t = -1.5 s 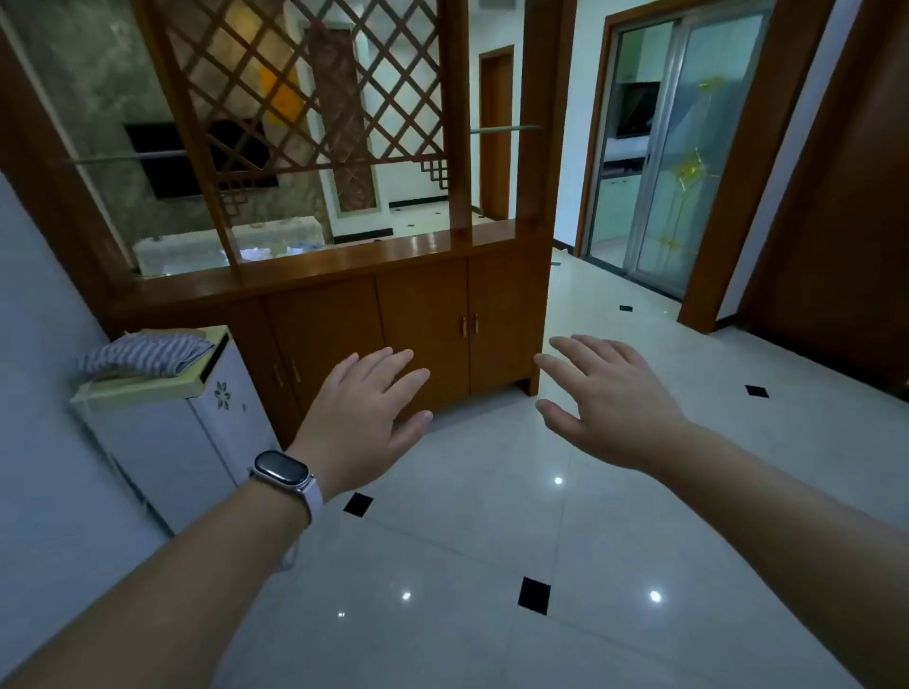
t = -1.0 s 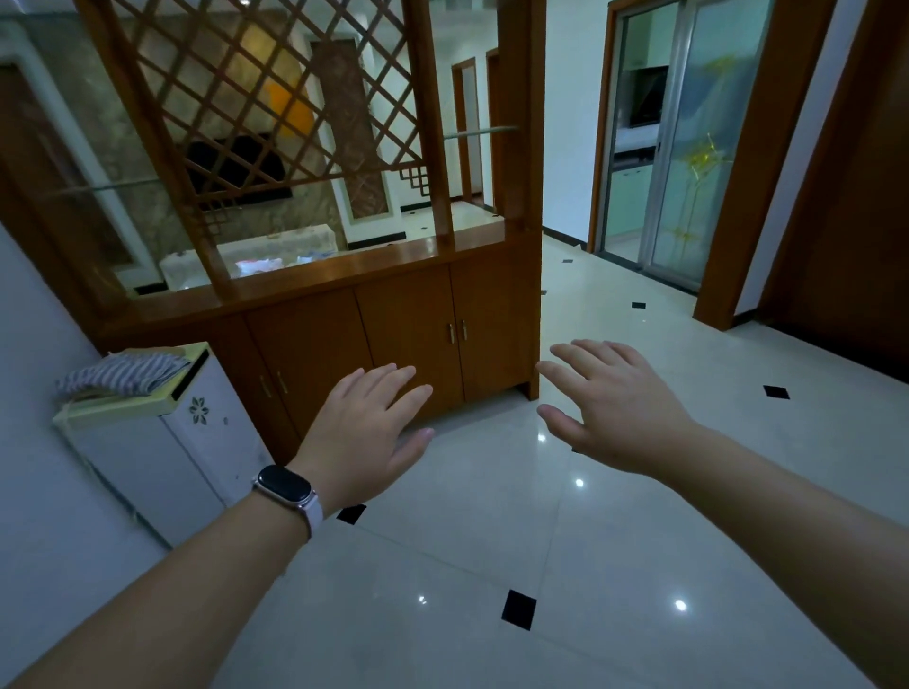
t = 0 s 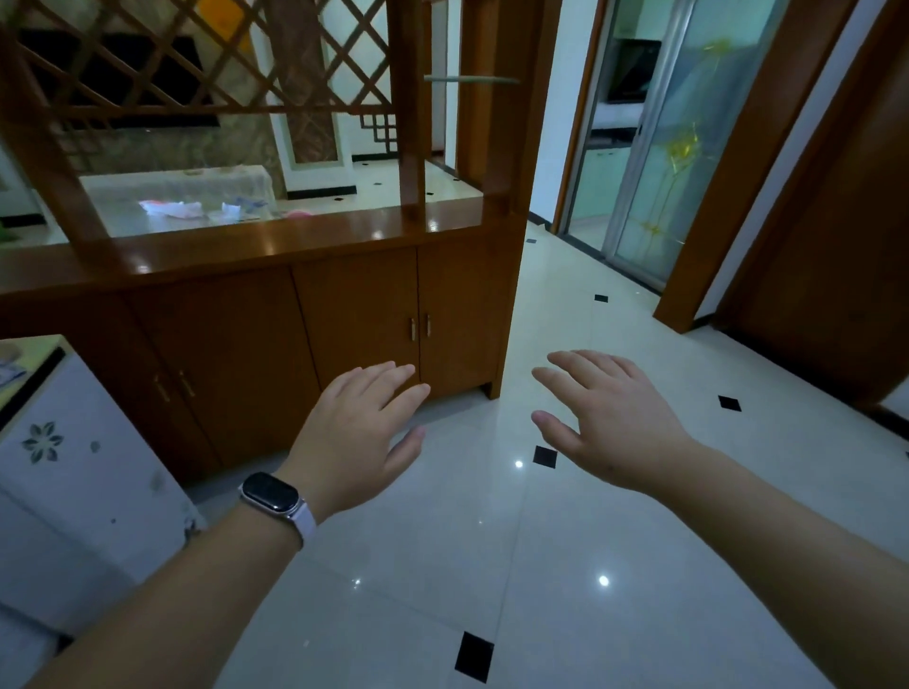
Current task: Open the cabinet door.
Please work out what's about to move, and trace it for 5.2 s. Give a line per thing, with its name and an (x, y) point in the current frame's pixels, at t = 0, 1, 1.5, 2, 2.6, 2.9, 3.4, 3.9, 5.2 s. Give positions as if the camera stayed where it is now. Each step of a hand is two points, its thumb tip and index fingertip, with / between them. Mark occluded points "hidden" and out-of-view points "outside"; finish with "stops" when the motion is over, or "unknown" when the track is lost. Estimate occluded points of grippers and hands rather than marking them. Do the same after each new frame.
wooden cabinet door: (462, 315) (462, 315) (462, 315) (462, 315) (462, 315) (462, 315) (462, 315) (467, 312) (484, 309)
left hand: (420, 429)/(416, 396) (429, 297)/(422, 289) (475, 263)/(468, 252) (451, 254)/(447, 249) (412, 255)/(410, 254) (415, 284)/(412, 286) (412, 313)/(412, 312) (415, 318)/(418, 320) (424, 350)/(421, 348)
right hand: (536, 411)/(538, 371) (496, 290)/(499, 286) (527, 253)/(524, 249) (493, 247)/(495, 247) (441, 245)/(442, 244) (436, 259)/(439, 260) (437, 297)/(436, 301) (427, 315)/(427, 318) (445, 336)/(447, 338)

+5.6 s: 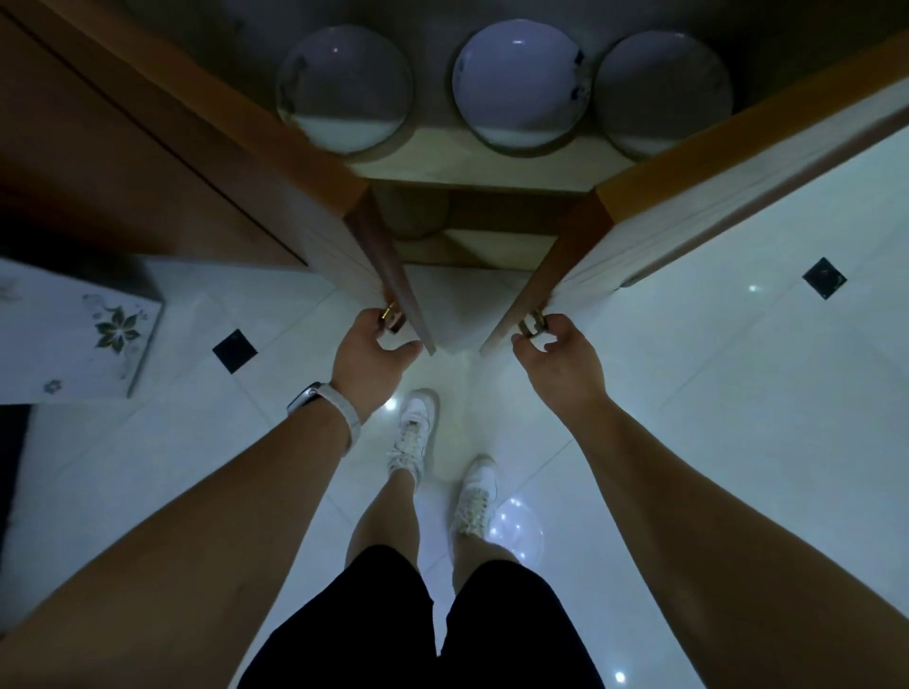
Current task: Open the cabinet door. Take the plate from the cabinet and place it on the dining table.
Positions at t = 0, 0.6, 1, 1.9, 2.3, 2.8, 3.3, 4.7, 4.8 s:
wooden cabinet door: (291, 202) (227, 241) (206, 260) (168, 271) (141, 233) (122, 216) (83, 217) stops
wooden cabinet door: (682, 199) (721, 250) (730, 282) (761, 324) (765, 307) stops
left hand: (417, 340)/(396, 319) (366, 381)/(342, 368) (337, 399)/(314, 388) (216, 431)/(228, 464) (227, 437)/(200, 403) (160, 465)/(120, 403) (247, 388)/(223, 326) (282, 213)/(277, 186) (281, 196)/(275, 173)
right hand: (518, 334)/(532, 327) (552, 387)/(569, 384) (572, 408)/(593, 406) (593, 491)/(593, 491) (475, 516)/(499, 474) (361, 526)/(392, 456) (401, 400)/(425, 345) (370, 186)/(388, 158) (366, 175)/(388, 157)

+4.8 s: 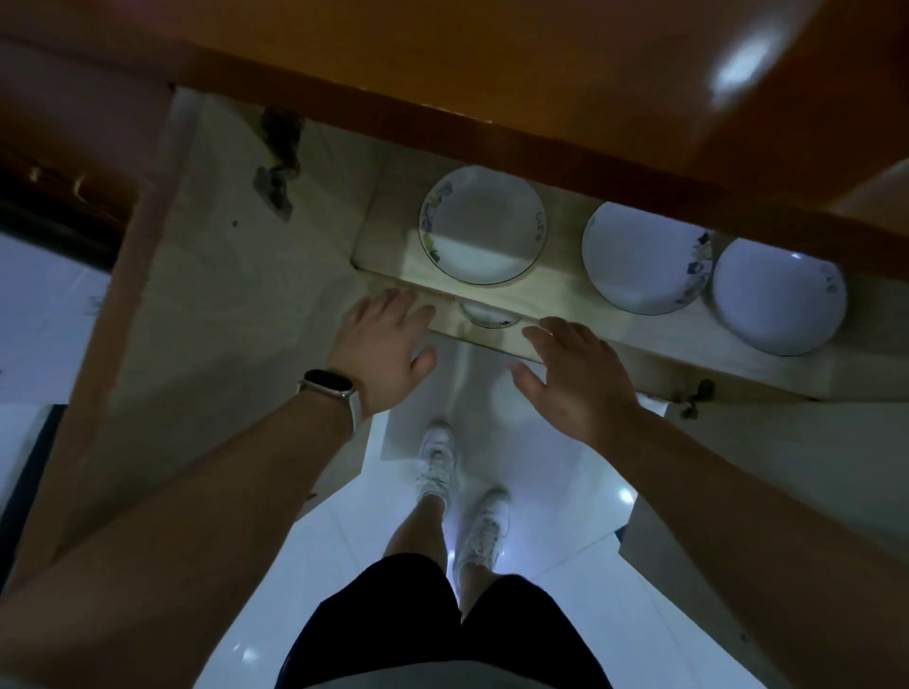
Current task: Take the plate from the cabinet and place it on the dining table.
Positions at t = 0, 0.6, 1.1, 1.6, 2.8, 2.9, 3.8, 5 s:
white plate with cartoon print and "Life" lettering: (483, 226) (483, 226) (484, 225) (480, 243) (815, 667) outside hidden hidden
left hand: (428, 351)/(420, 317) (440, 257)/(426, 273) (440, 252)/(437, 247) (443, 275)/(429, 264) (666, 585)/(757, 587) outside outside unknown
right hand: (515, 362)/(529, 332) (518, 278)/(536, 274) (513, 273)/(519, 259) (517, 298)/(518, 273) outside outside unknown

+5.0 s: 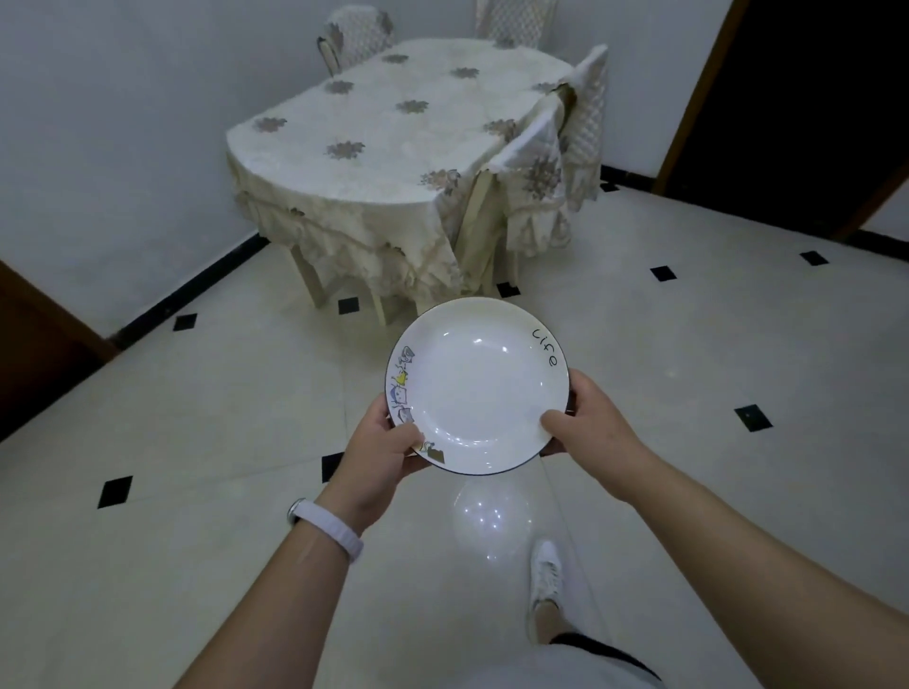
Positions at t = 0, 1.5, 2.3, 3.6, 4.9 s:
white plate with cartoon print and "Life" lettering: (477, 385) (602, 105) (655, 60) outside outside
left hand: (418, 443)/(429, 396) (567, 124)/(574, 101) (625, 75)/(631, 55) (640, 10)/outside outside
right hand: (549, 420)/(534, 380) (638, 131)/(636, 112) (684, 84)/(683, 62) (691, 11)/outside outside

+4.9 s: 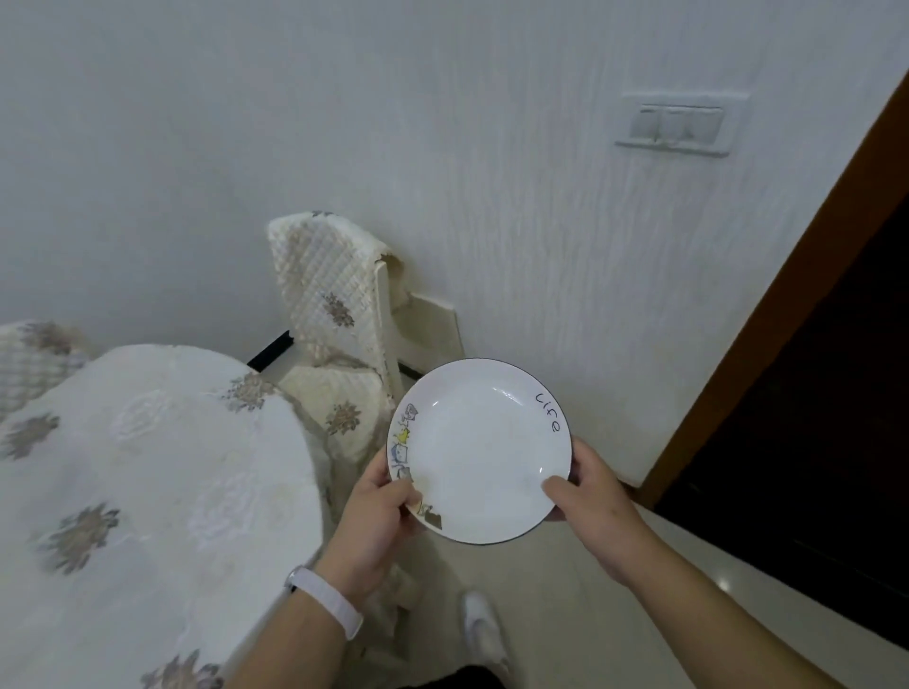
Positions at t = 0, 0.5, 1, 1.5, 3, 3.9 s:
white plate with cartoon print and "Life" lettering: (479, 450) (413, 341) (309, 317) (250, 308) (182, 392) (158, 417)
left hand: (416, 508)/(427, 442) (374, 384)/(381, 345) (277, 361)/(271, 328) (239, 346)/(221, 325) (186, 424)/(157, 414) (160, 451)/(142, 448)
right hand: (548, 487)/(533, 443) (467, 358)/(451, 333) (360, 322)/(341, 306) (297, 299)/(274, 288) (227, 368)/(209, 372) (199, 390)/(189, 394)

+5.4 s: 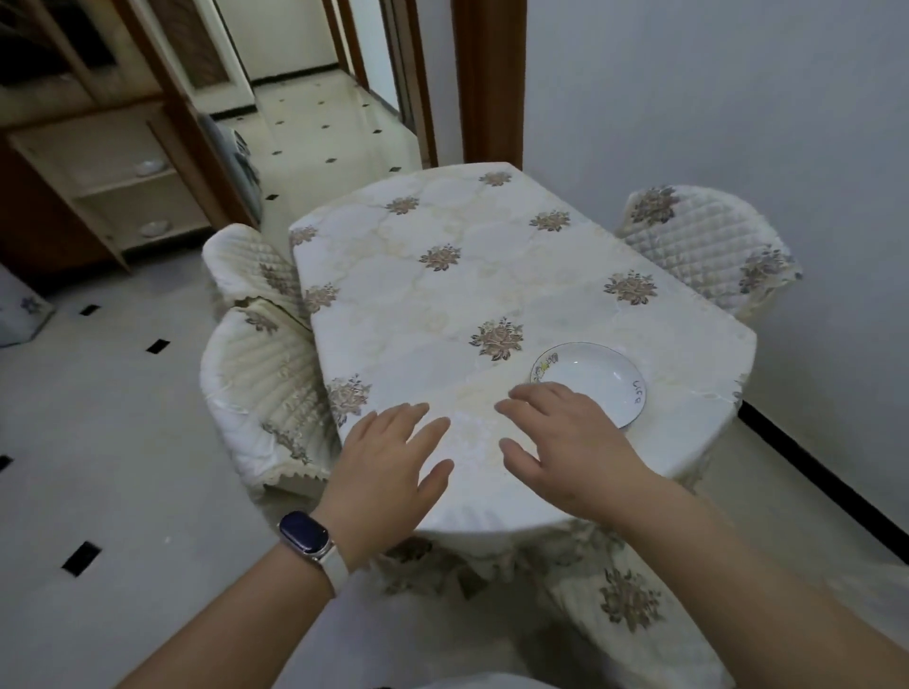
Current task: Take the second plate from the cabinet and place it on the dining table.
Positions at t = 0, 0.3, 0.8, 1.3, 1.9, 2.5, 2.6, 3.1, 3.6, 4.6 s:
left hand: (444, 463)/(437, 430) (260, 499)/(261, 464) outside outside outside outside outside outside outside outside
right hand: (507, 441)/(505, 418) (317, 470)/(331, 443) outside outside outside outside outside outside outside outside

